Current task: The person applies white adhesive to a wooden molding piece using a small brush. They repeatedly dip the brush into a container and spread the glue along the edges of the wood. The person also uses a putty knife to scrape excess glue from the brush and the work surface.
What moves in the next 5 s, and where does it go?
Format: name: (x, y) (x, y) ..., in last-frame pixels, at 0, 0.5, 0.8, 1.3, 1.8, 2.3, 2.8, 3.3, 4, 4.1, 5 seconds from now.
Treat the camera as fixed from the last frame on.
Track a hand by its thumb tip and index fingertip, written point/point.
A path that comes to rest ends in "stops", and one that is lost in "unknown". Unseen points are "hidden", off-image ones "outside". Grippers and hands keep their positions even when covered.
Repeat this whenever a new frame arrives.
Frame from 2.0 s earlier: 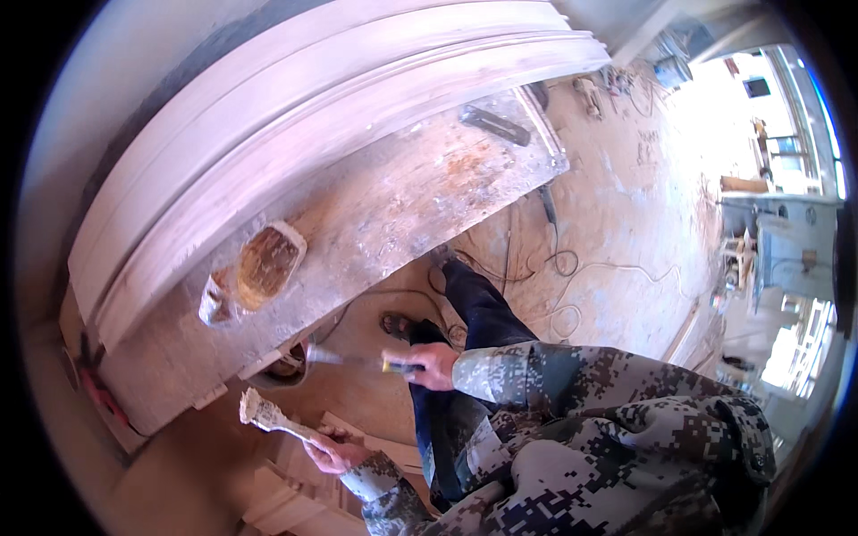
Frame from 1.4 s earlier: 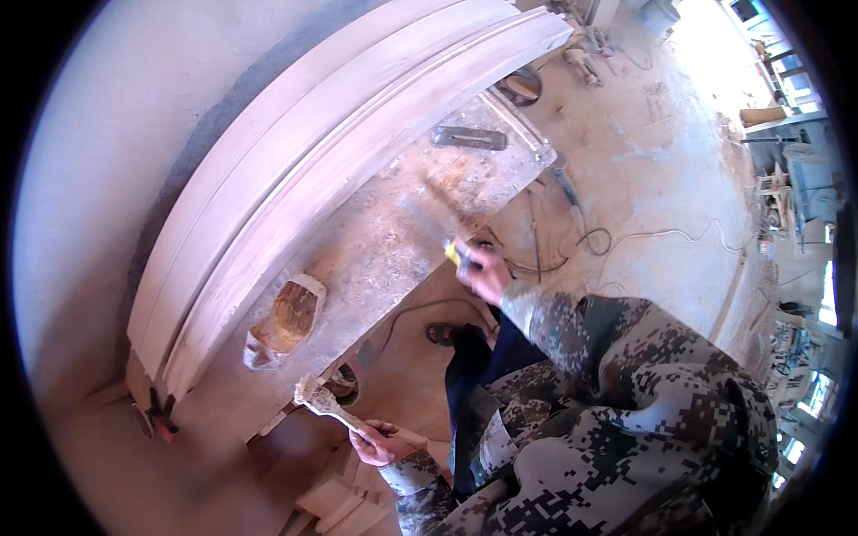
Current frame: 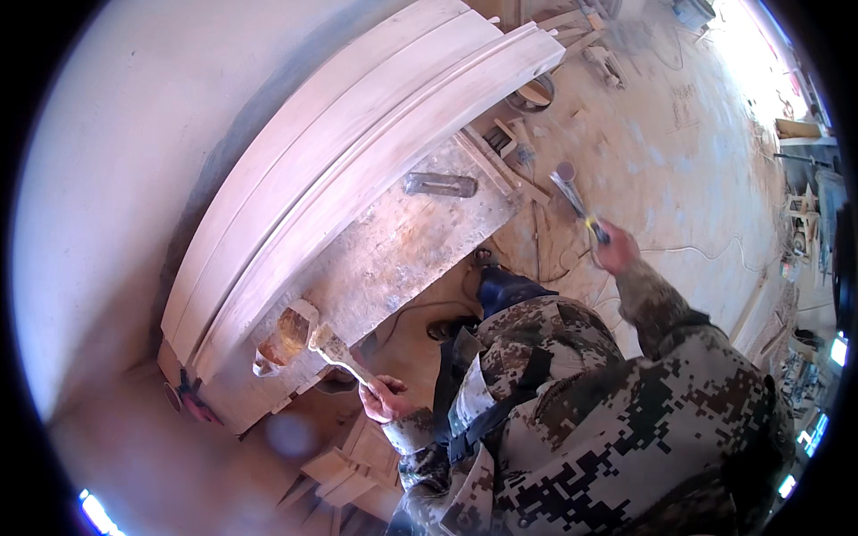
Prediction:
glue-covered brush: (343, 359) (351, 356) (344, 326) (338, 322) (334, 344) (347, 355) (345, 344) (345, 342) (348, 370) (349, 367) (356, 370)
putty knife with yellow and black handle: (586, 217) (559, 178) (522, 282) (488, 307) (437, 226) (427, 192) (417, 195) (464, 182) (369, 220) (371, 217) (380, 254)
left hand: (370, 377)/(383, 378) (376, 375)/(389, 375) (368, 355)/(384, 353) (365, 351)/(378, 347) (364, 369)/(378, 367) (374, 378)/(387, 375) (371, 371)/(387, 367) (374, 364)/(388, 361) (378, 385)/(392, 382) stops
right hand: (594, 241)/(593, 219) (575, 198)/(566, 186) (534, 280)/(527, 271) (517, 314)/(498, 291) (457, 241)/(447, 220) (461, 193)/(439, 186) (445, 192)/(430, 187) (487, 178)/(471, 173) (403, 228)/(381, 208) (408, 226)/(386, 208) (416, 247)/(404, 241)

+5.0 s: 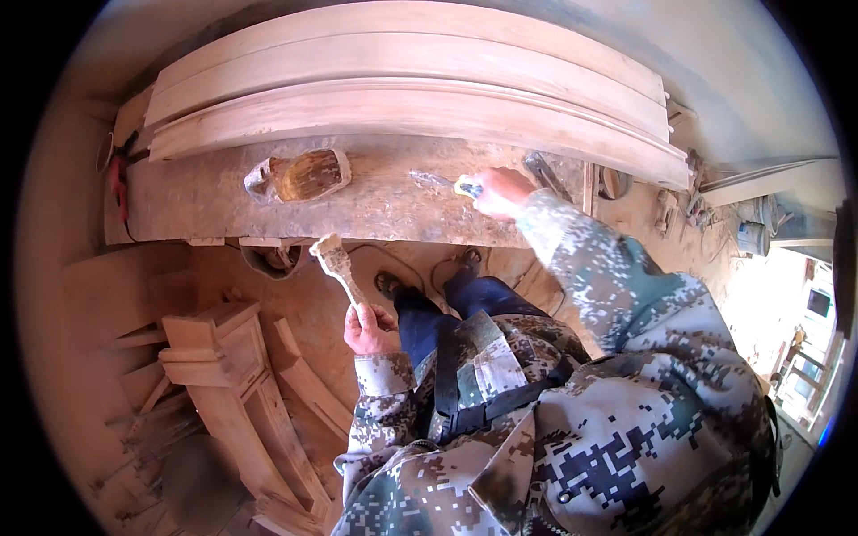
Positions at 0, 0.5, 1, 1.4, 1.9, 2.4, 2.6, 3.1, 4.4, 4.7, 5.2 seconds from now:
glue-covered brush: (341, 268) (364, 249) (354, 237) (371, 240) (354, 269) (350, 282) (366, 270) (386, 259) (436, 237) (434, 219) (453, 214)
putty knife with yellow and black handle: (459, 186) (495, 211) (543, 242) (546, 232) (536, 233) (523, 235) (510, 226) (543, 235) (555, 204) (526, 268) (665, 260)
left hand: (360, 303)/(373, 308) (371, 288)/(383, 297) (353, 275)/(365, 283) (366, 284)/(377, 294) (359, 310)/(370, 319) (364, 319)/(374, 330) (371, 312)/(380, 324) (385, 300)/(393, 312) (427, 282)/(427, 297) (427, 271)/(426, 282) (455, 260)/(461, 265)
right hand: (499, 206)/(484, 194) (540, 230)/(520, 210) (574, 254)/(568, 249) (579, 248)/(577, 243) (570, 244)/(565, 237) (563, 244)/(557, 238) (556, 240)/(549, 233) (583, 251)/(579, 244) (593, 227)/(589, 221) (566, 287)/(558, 278) (637, 259)/(638, 259)

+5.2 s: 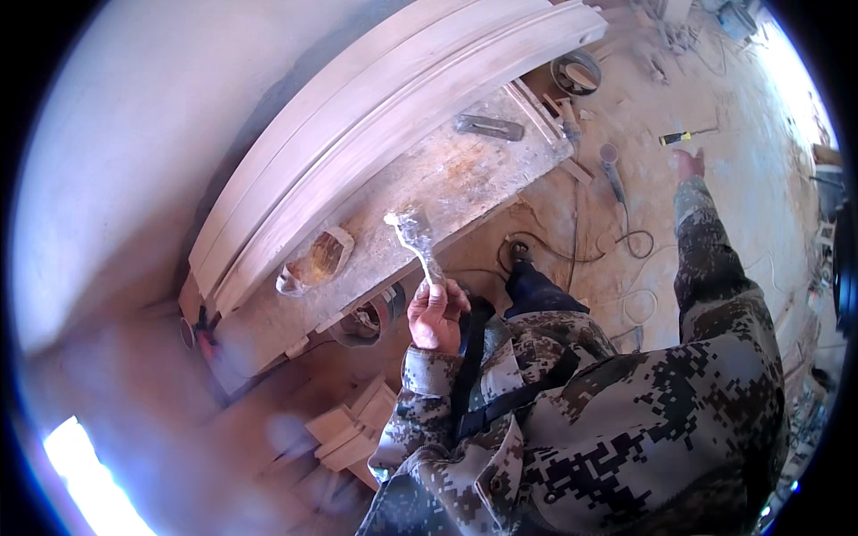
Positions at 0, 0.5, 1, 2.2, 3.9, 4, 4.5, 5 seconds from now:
glue-covered brush: (420, 243) (408, 249) (403, 215) (417, 211) (446, 255) (446, 255) (446, 260) (429, 249)
putty knife with yellow and black handle: (685, 135) (658, 98) stops
cut-open plastic glue bottle: (316, 261) (316, 261) (316, 261) (366, 259) (323, 257) stops
left hand: (443, 280)/(453, 280) (428, 288)/(449, 288) (377, 311)/(388, 294) (339, 271)/(327, 259) (409, 261)/(400, 253) (411, 264)/(402, 253) (411, 267)/(404, 256) (410, 261)/(392, 246)
right hand: (651, 156)/(652, 155) (433, 280)/(424, 279) (428, 228)/(422, 208) (452, 196)/(446, 205) (472, 245)/(471, 242) (476, 244)/(473, 234) (479, 243)/(476, 232) (452, 237)/(448, 228)

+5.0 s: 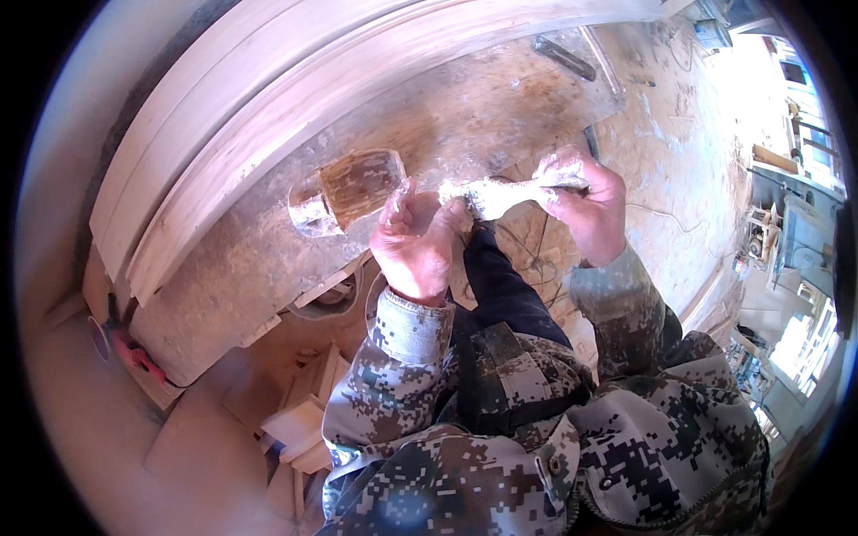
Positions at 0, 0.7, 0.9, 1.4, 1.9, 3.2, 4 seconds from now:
glue-covered brush: (499, 197) (488, 201) (491, 192) (474, 194) (460, 207) (456, 216) (455, 216)
flat slotted metal blade: (564, 58) (564, 58) (564, 58) (564, 58) (547, 74) (491, 225) (469, 213)
left hand: (455, 207)/(420, 179) (432, 204)/(403, 173) (435, 191)/(398, 168) (470, 184)/(497, 184) (463, 214)/(479, 220) (458, 222)/(474, 229) (454, 223)/(476, 241)
right hand: (547, 190)/(544, 177) (520, 201)/(517, 193) (525, 198)/(526, 186) (526, 211)/(515, 190) (562, 97)/(562, 74) (506, 241)/(500, 213) (497, 234)/(487, 209)

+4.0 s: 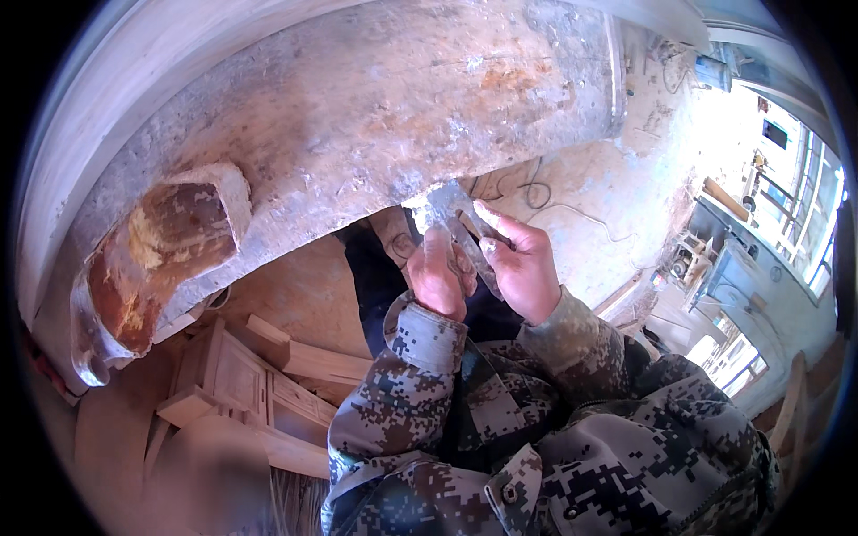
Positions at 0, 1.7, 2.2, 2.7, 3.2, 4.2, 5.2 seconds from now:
glue-covered brush: (429, 217) (428, 216) (422, 218) (431, 218) (426, 217) (404, 226) (427, 216)
flat slotted metal blade: (466, 236) (452, 246) (530, 279) (509, 302) (483, 280) (402, 75) (460, 279)
left hand: (429, 227)/(459, 252) (428, 224)/(461, 224) (416, 226)/(442, 234) (433, 227)/(463, 221) (430, 231)/(455, 222) (403, 233)/(426, 245) (430, 226)/(463, 233)
right hand: (489, 243)/(476, 208) (480, 243)/(466, 201) (489, 226)/(482, 191) (484, 250)/(480, 211) (476, 250)/(468, 212) (439, 84)/(427, 54) (483, 240)/(470, 204)

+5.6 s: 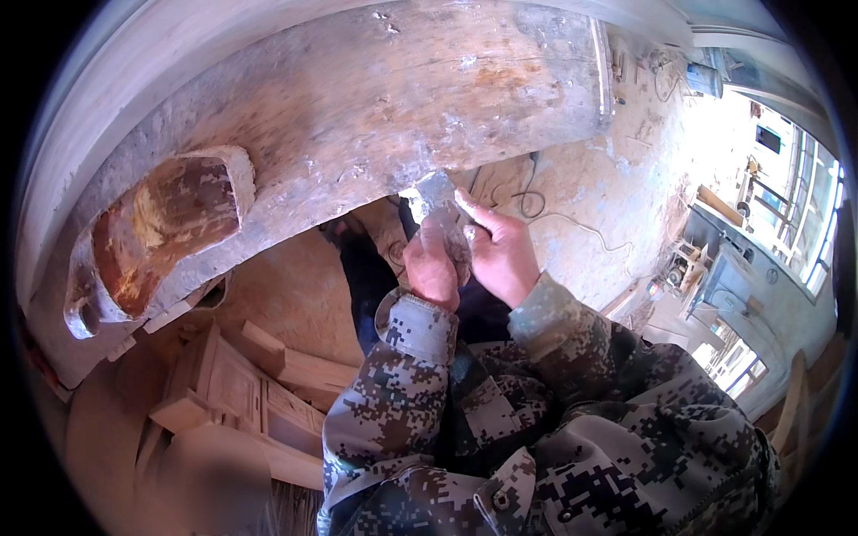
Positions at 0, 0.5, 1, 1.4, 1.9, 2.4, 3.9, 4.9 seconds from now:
flat slotted metal blade: (450, 221) (449, 214) (471, 214) (460, 226) (445, 223) (443, 221) (450, 218) (512, 207)
left hand: (425, 218)/(452, 216) (424, 216)/(456, 226) (434, 230)/(454, 242) (434, 212)/(462, 231) (423, 216)/(445, 214) (422, 212)/(448, 225) (432, 212)/(459, 221) (440, 232)/(431, 227)
right hand: (474, 227)/(460, 195) (471, 219)/(454, 186) (487, 211)/(481, 171) (485, 233)/(472, 195) (468, 238)/(458, 200) (465, 238)/(454, 201) (471, 228)/(455, 193) (525, 208)/(511, 178)

